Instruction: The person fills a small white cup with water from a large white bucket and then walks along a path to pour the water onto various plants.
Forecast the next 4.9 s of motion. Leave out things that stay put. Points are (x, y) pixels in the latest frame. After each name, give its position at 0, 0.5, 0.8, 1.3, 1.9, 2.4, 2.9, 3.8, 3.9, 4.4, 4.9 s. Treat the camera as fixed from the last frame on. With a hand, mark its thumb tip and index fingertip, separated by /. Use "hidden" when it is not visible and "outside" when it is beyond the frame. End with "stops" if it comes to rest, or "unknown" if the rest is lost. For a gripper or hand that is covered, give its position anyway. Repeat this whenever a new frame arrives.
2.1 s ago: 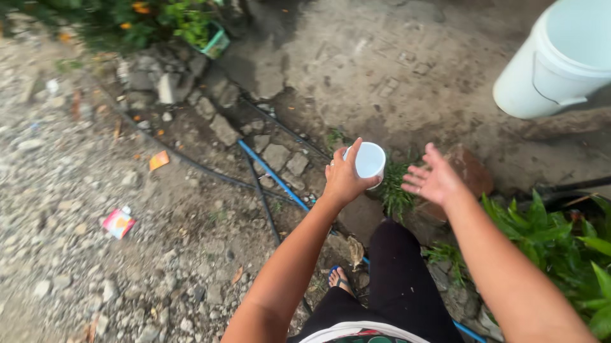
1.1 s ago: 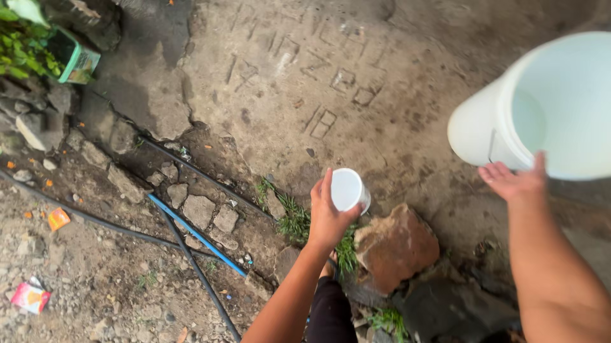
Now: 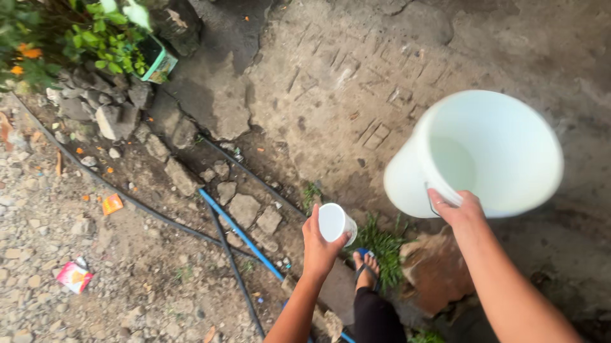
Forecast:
small white plastic cup: (336, 224) (252, 290) (232, 316) (245, 342) outside outside outside (323, 296) (322, 301) (325, 335) outside
large white bucket: (475, 155) (334, 227) (315, 268) (334, 309) (345, 314) (342, 310) (334, 339) stops
left hand: (348, 235)/(312, 206) (267, 299)/(229, 275) (246, 326)/(210, 301) outside/(229, 323) outside/(289, 335) outside outside outside/(303, 324) outside/(302, 323) outside/(301, 331) outside
right hand: (453, 187)/(446, 185) (363, 259)/(361, 255) (342, 301)/(343, 295) (373, 334)/(374, 322) outside/(378, 342) outside/(385, 339) outside/(366, 336) (327, 303)/(331, 284) (326, 308)/(328, 287) outside/(334, 321) outside

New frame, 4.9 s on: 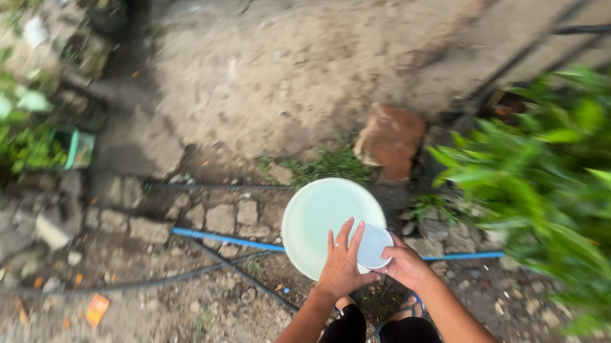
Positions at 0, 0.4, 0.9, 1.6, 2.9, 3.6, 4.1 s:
small white plastic cup: (373, 247) (448, 268) outside outside outside outside outside
left hand: (376, 280)/(361, 222) (447, 303)/(461, 240) outside outside outside unknown
right hand: (384, 254)/(374, 229) (455, 280)/(447, 249) outside outside outside outside outside

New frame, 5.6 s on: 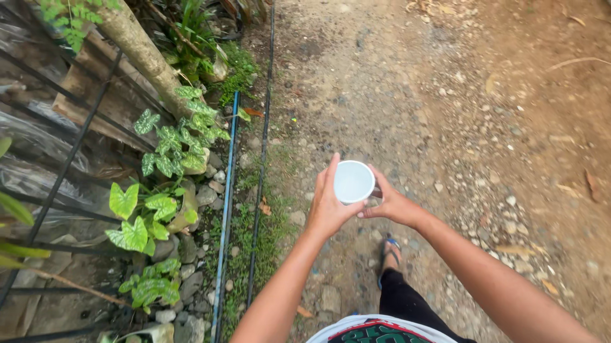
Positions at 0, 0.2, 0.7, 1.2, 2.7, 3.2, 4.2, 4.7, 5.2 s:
small white plastic cup: (353, 182) (353, 135) (355, 70) (346, 22) outside outside outside outside outside
left hand: (363, 205)/(332, 154) (363, 151)/(333, 108) (364, 81)/(337, 47) (351, 32)/(332, 0) outside outside outside outside outside
right hand: (360, 217)/(368, 165) (362, 168)/(366, 123) (360, 97)/(360, 63) (342, 41)/(352, 19) outside outside outside outside outside

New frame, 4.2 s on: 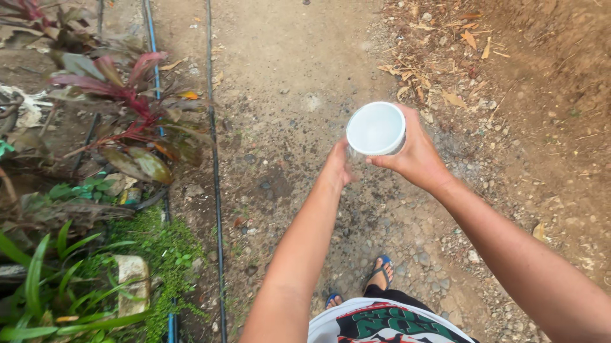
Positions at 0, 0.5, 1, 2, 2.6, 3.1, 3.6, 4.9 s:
small white plastic cup: (376, 130) (415, 89) (422, 62) outside outside outside outside outside
left hand: (348, 137)/(356, 140) (369, 115)/(368, 122) (383, 90)/(386, 95) (327, 36)/(338, 41) (334, 24)/(345, 26) outside/(341, 6) outside outside
right hand: (367, 163)/(392, 105) (408, 122)/(430, 65) (412, 95)/(437, 35) (340, 17)/outside outside outside outside outside

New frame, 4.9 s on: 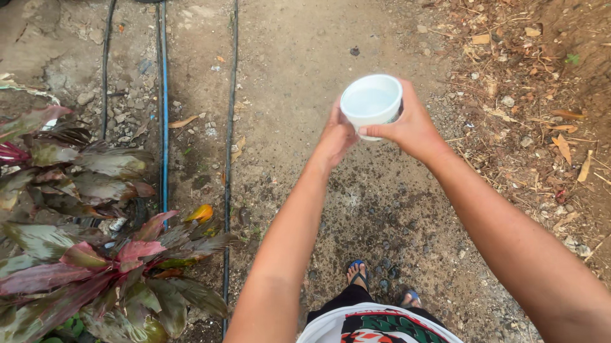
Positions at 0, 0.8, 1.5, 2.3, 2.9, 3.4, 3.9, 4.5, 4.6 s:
small white plastic cup: (371, 105) (305, 100) (276, 103) (297, 98) (354, 95) (439, 92) (515, 117) outside outside
left hand: (355, 125)/(343, 98) (317, 130)/(278, 76) (290, 138)/(250, 79) (304, 133)/(275, 73) (357, 132)/(340, 67) (425, 129)/(437, 58) (495, 153)/(520, 79) (595, 241)/outside outside
right hand: (358, 134)/(384, 77) (342, 100)/(335, 102) (284, 100)/(276, 110) (313, 102)/(307, 109) (370, 101)/(359, 98) (453, 92)/(429, 90) (505, 119)/(489, 113) (592, 184)/(566, 173) (609, 193)/(578, 185)

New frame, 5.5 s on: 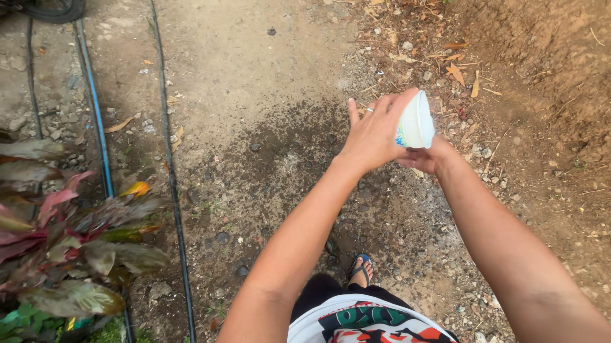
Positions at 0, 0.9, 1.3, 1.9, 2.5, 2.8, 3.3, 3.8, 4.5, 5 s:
small white plastic cup: (414, 121) (237, 209) (178, 228) (176, 307) outside outside outside outside outside outside
left hand: (406, 153)/(413, 89) (252, 242)/(215, 188) (197, 255)/(148, 214) (213, 311)/(137, 300) outside outside outside outside outside outside
right hand: (407, 124)/(399, 129) (271, 179)/(256, 178) (228, 196)/(216, 196) outside/(175, 284) outside outside outside outside outside outside

